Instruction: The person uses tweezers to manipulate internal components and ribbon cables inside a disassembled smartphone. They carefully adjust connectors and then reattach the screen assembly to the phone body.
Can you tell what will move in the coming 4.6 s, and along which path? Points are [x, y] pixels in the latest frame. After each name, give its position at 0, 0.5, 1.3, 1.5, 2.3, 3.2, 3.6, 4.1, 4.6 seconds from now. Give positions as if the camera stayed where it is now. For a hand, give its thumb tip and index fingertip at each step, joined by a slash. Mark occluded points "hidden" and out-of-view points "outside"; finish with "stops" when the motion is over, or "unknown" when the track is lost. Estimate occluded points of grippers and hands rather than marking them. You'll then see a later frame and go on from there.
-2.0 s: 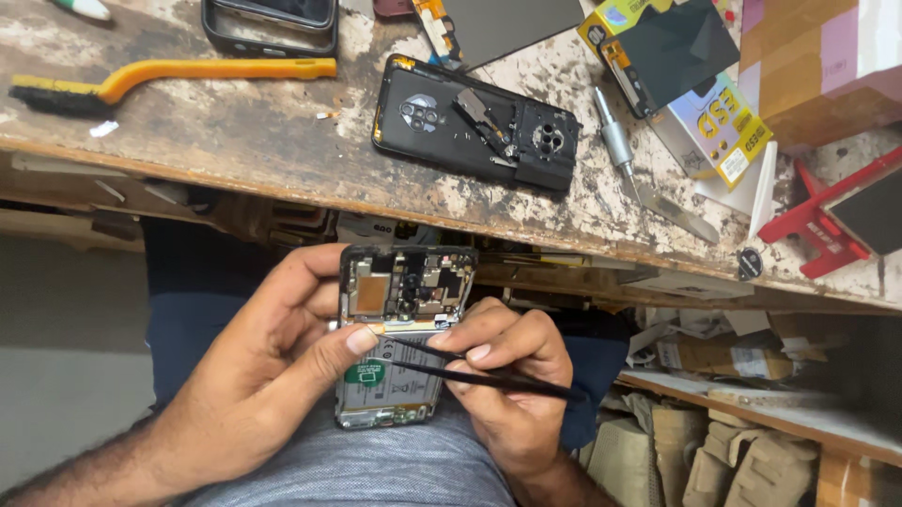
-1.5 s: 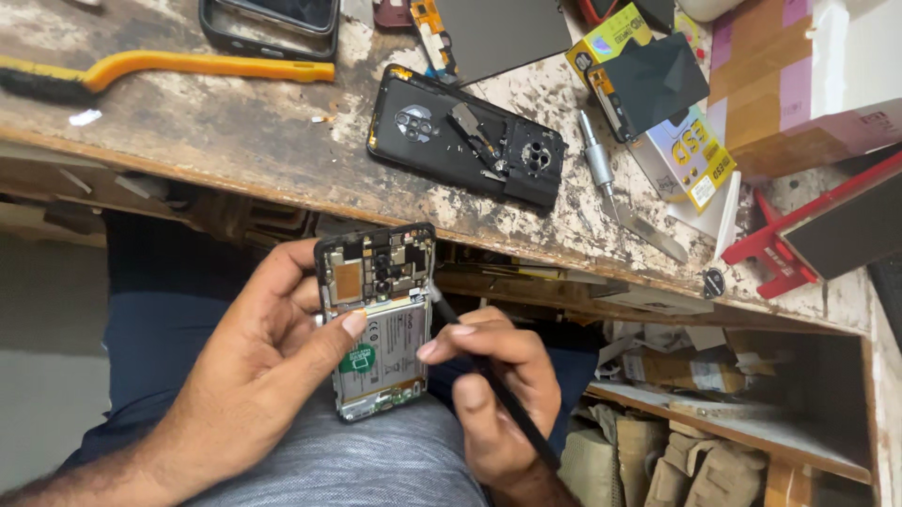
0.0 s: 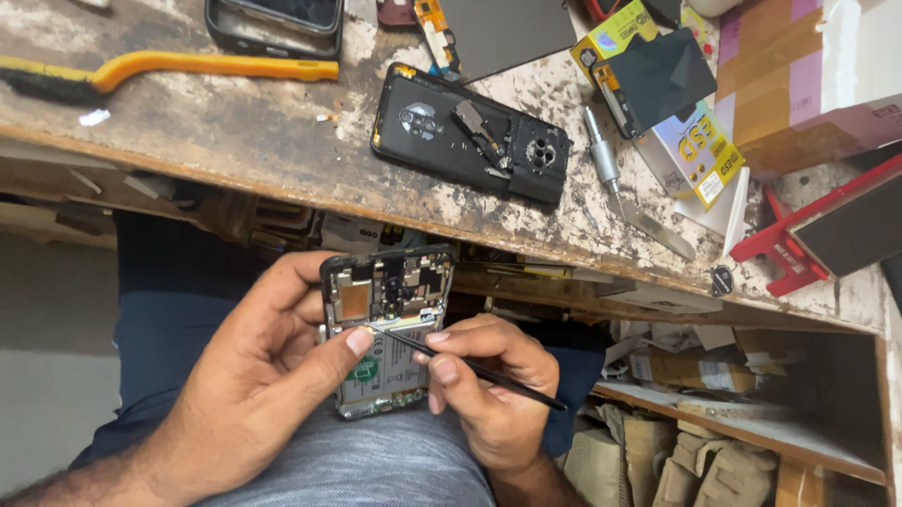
disassembled smartphone body: [386, 330] [378, 334] [361, 333] [362, 334] [362, 338] [361, 338] [358, 336] stops
black tweezers: [471, 369] [465, 370] [455, 371] [455, 361] [454, 356] [447, 353] [453, 356] [445, 360] [445, 362]
left hand: [357, 342]/[371, 282] [353, 352]/[373, 269] [333, 343]/[342, 269] [336, 346]/[345, 273] [340, 344]/[348, 283] [339, 358]/[349, 293] [333, 359]/[342, 285] [329, 355]/[333, 287] [326, 358]/[331, 290]
right hand: [441, 359]/[439, 343] [442, 361]/[437, 351] [432, 367]/[441, 338] [433, 362]/[432, 344] [426, 355]/[425, 343] [428, 354]/[417, 348] [431, 354]/[426, 342] [417, 357]/[415, 349] [419, 359]/[417, 351]

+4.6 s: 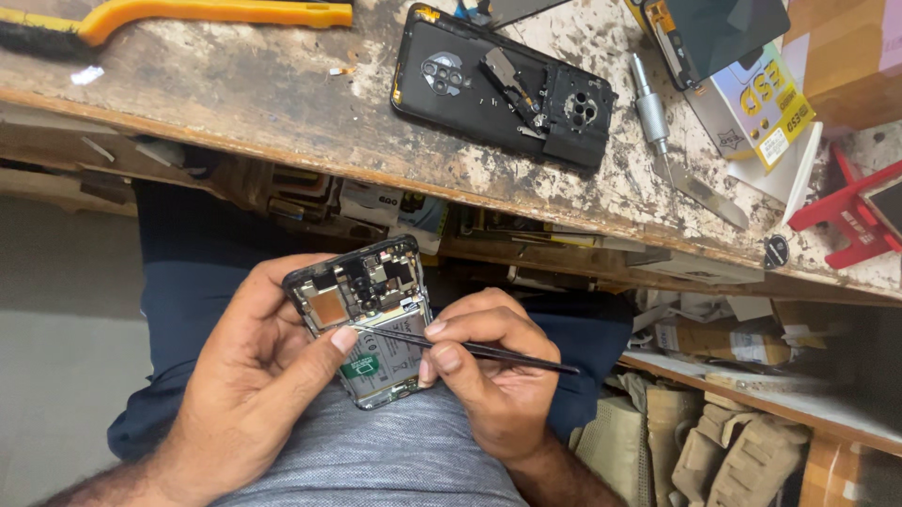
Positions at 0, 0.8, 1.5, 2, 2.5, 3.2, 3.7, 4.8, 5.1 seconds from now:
disassembled smartphone body: [368, 321] [368, 320] [376, 313] [354, 298] [339, 289] [336, 294] [331, 294] [333, 273] [341, 335]
black tweezers: [468, 348] [467, 345] [468, 336] [451, 316] [432, 313] [410, 329] [410, 346] [456, 334] [551, 332]
left hand: [341, 342]/[344, 269] [343, 337]/[347, 267] [348, 342]/[360, 265] [338, 330]/[347, 229] [318, 339]/[325, 202] [302, 297]/[326, 240] [295, 289]/[321, 240] [280, 268]/[308, 199] [320, 276]/[337, 230]
right hand: [440, 345]/[438, 335] [438, 342]/[434, 334] [448, 337]/[444, 328] [431, 317]/[429, 314] [412, 319]/[414, 313] [385, 339]/[389, 335] [386, 359]/[389, 352] [396, 301]/[378, 293] [655, 321]/[552, 325]

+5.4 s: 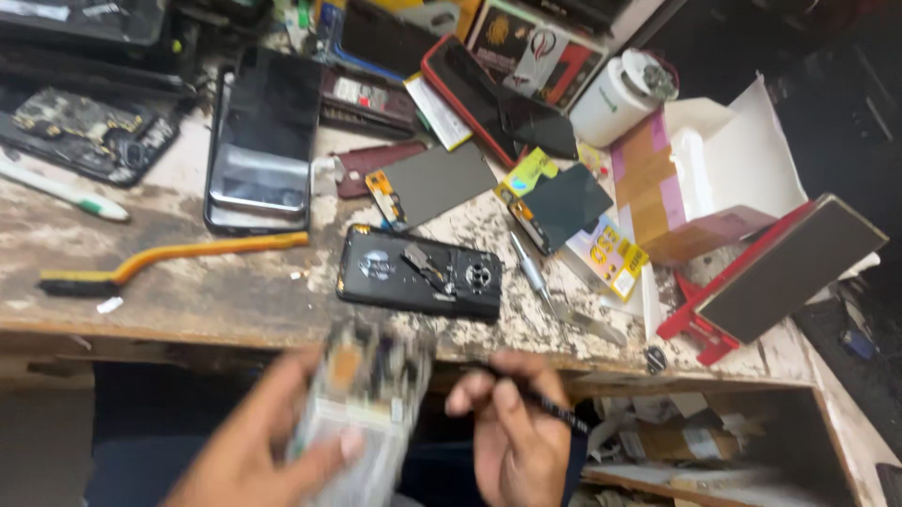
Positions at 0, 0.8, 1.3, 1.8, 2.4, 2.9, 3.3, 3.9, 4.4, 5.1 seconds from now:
disassembled smartphone body: [359, 420] [329, 259] [327, 261] [336, 246] [332, 254] [333, 265] [333, 270] [364, 292] [361, 295] [355, 295]
black tweezers: [528, 393] [425, 273] [418, 273] [424, 261] [432, 258] [437, 257] [428, 322] [442, 362] [438, 362] [432, 352]
left hand: [352, 441]/[341, 355] [312, 262]/[319, 199] [294, 238]/[319, 194] [306, 241]/[329, 186] [310, 242]/[299, 167] [310, 239]/[312, 223] [299, 233]/[295, 217] [311, 259]/[293, 256] [297, 265]/[279, 250] [262, 241]/[263, 226]
right hand: [510, 393]/[502, 365] [386, 267]/[386, 252] [376, 267]/[376, 252] [390, 256]/[391, 244] [401, 254]/[401, 243] [404, 255]/[403, 237] [370, 308]/[409, 274] [379, 333]/[428, 305] [377, 332]/[425, 307] [371, 328]/[416, 303]

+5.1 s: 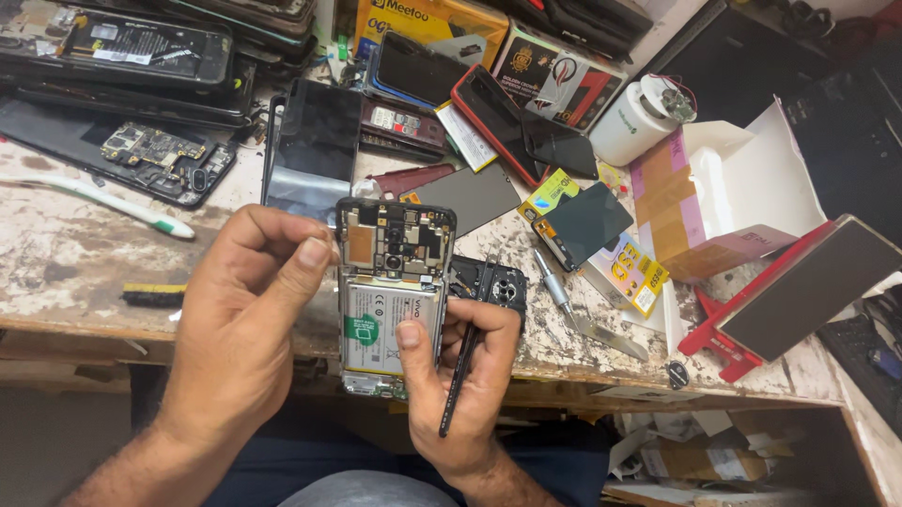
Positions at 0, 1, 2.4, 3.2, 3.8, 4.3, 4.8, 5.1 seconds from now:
disassembled smartphone body: [393, 299] [429, 303] [429, 339] [427, 349] [425, 350] [414, 356] [424, 358] [424, 359]
black tweezers: [465, 352] [499, 346] [510, 319] [499, 344] [496, 305] [534, 346] [517, 342] [518, 343]
left hand: [316, 247]/[316, 235] [226, 171]/[222, 160] [399, 359]/[404, 305] [404, 363]/[410, 314] [400, 360]/[409, 315] [387, 353]/[403, 318] [401, 372]/[410, 325] [403, 373]/[408, 325]
right hand: [409, 329]/[449, 306] [451, 323]/[484, 299] [430, 320]/[493, 270] [429, 327]/[489, 274] [423, 329]/[473, 287] [467, 336]/[499, 303] [454, 336]/[490, 319] [456, 335]/[496, 325]

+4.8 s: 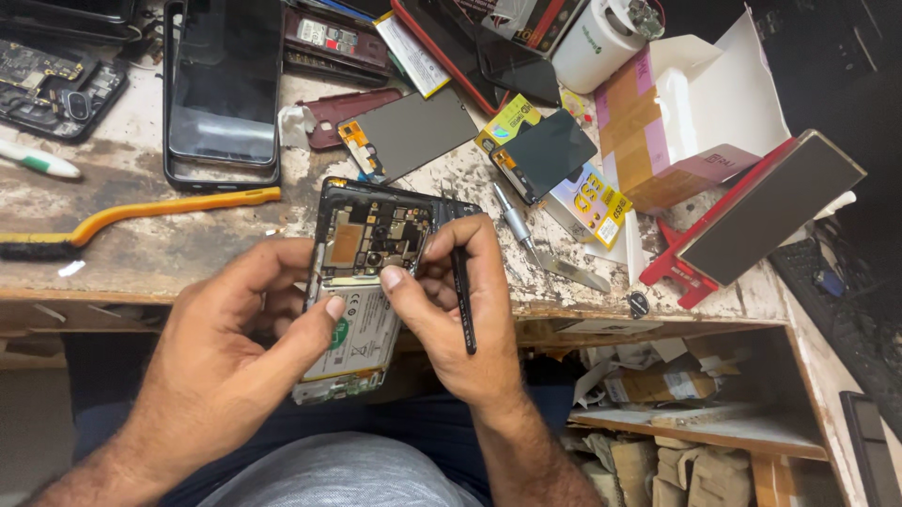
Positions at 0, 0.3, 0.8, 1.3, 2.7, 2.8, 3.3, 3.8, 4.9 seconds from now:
disassembled smartphone body: [359, 299] [360, 300] [358, 303] [352, 301] [349, 310] [348, 310] [336, 308] [354, 308] [350, 311]
black tweezers: [459, 275] [461, 275] [459, 284] [454, 299] [450, 307] [449, 308] [437, 310] [448, 287] [469, 296]
left hand: [333, 315]/[341, 265] [336, 317]/[340, 265] [301, 297]/[335, 266] [300, 286]/[328, 268] [296, 293]/[320, 264] [297, 292]/[321, 263] [289, 286]/[306, 259] [322, 319]/[326, 256] [317, 317]/[323, 256]
right hand: [391, 274]/[430, 253] [393, 272]/[436, 259] [388, 280]/[435, 265] [378, 290]/[427, 278] [375, 291]/[421, 278] [373, 291]/[419, 278] [364, 298]/[408, 286] [380, 272]/[420, 251] [410, 288]/[441, 272]

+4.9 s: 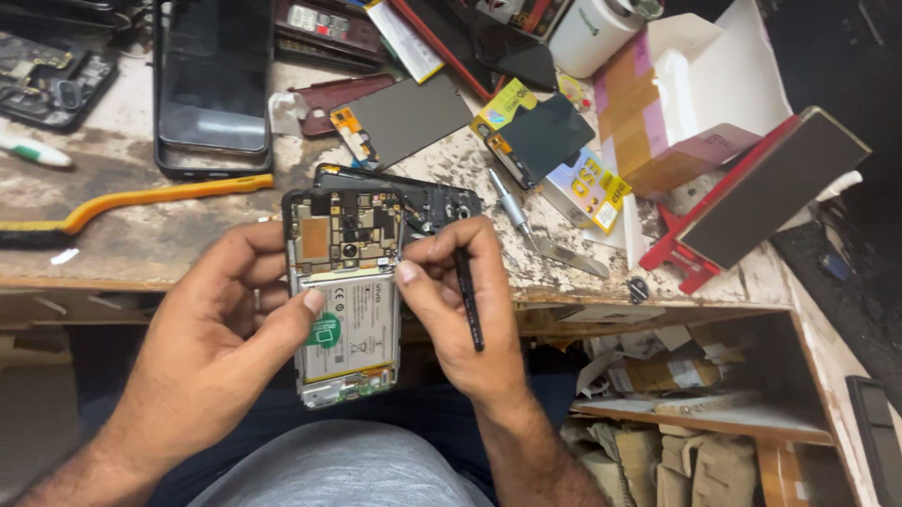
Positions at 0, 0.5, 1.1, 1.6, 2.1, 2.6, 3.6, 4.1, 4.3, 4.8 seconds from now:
disassembled smartphone body: [345, 297] [354, 293] [345, 306] [346, 327] [339, 318] [335, 309] [216, 251] [217, 255] [221, 256] [238, 273]
black tweezers: [465, 282] [451, 269] [440, 287] [443, 296] [449, 292] [434, 296] [491, 236] [511, 216] stops
left hand: [312, 302]/[317, 242] [330, 307]/[321, 247] [342, 326]/[318, 264] [341, 334]/[321, 264] [332, 324]/[308, 257] [333, 309]/[304, 248] [137, 186]/[241, 183] [184, 238]/[263, 199] [171, 227]/[310, 186] [183, 224]/[326, 216]
right hand: [406, 274]/[437, 257] [382, 268]/[422, 245] [375, 312]/[393, 278] [374, 321]/[400, 290] [381, 304]/[399, 274] [380, 292]/[386, 275] [517, 227]/[504, 208] [541, 223]/[510, 187] [558, 199]/[562, 153] [546, 184]/[543, 140]

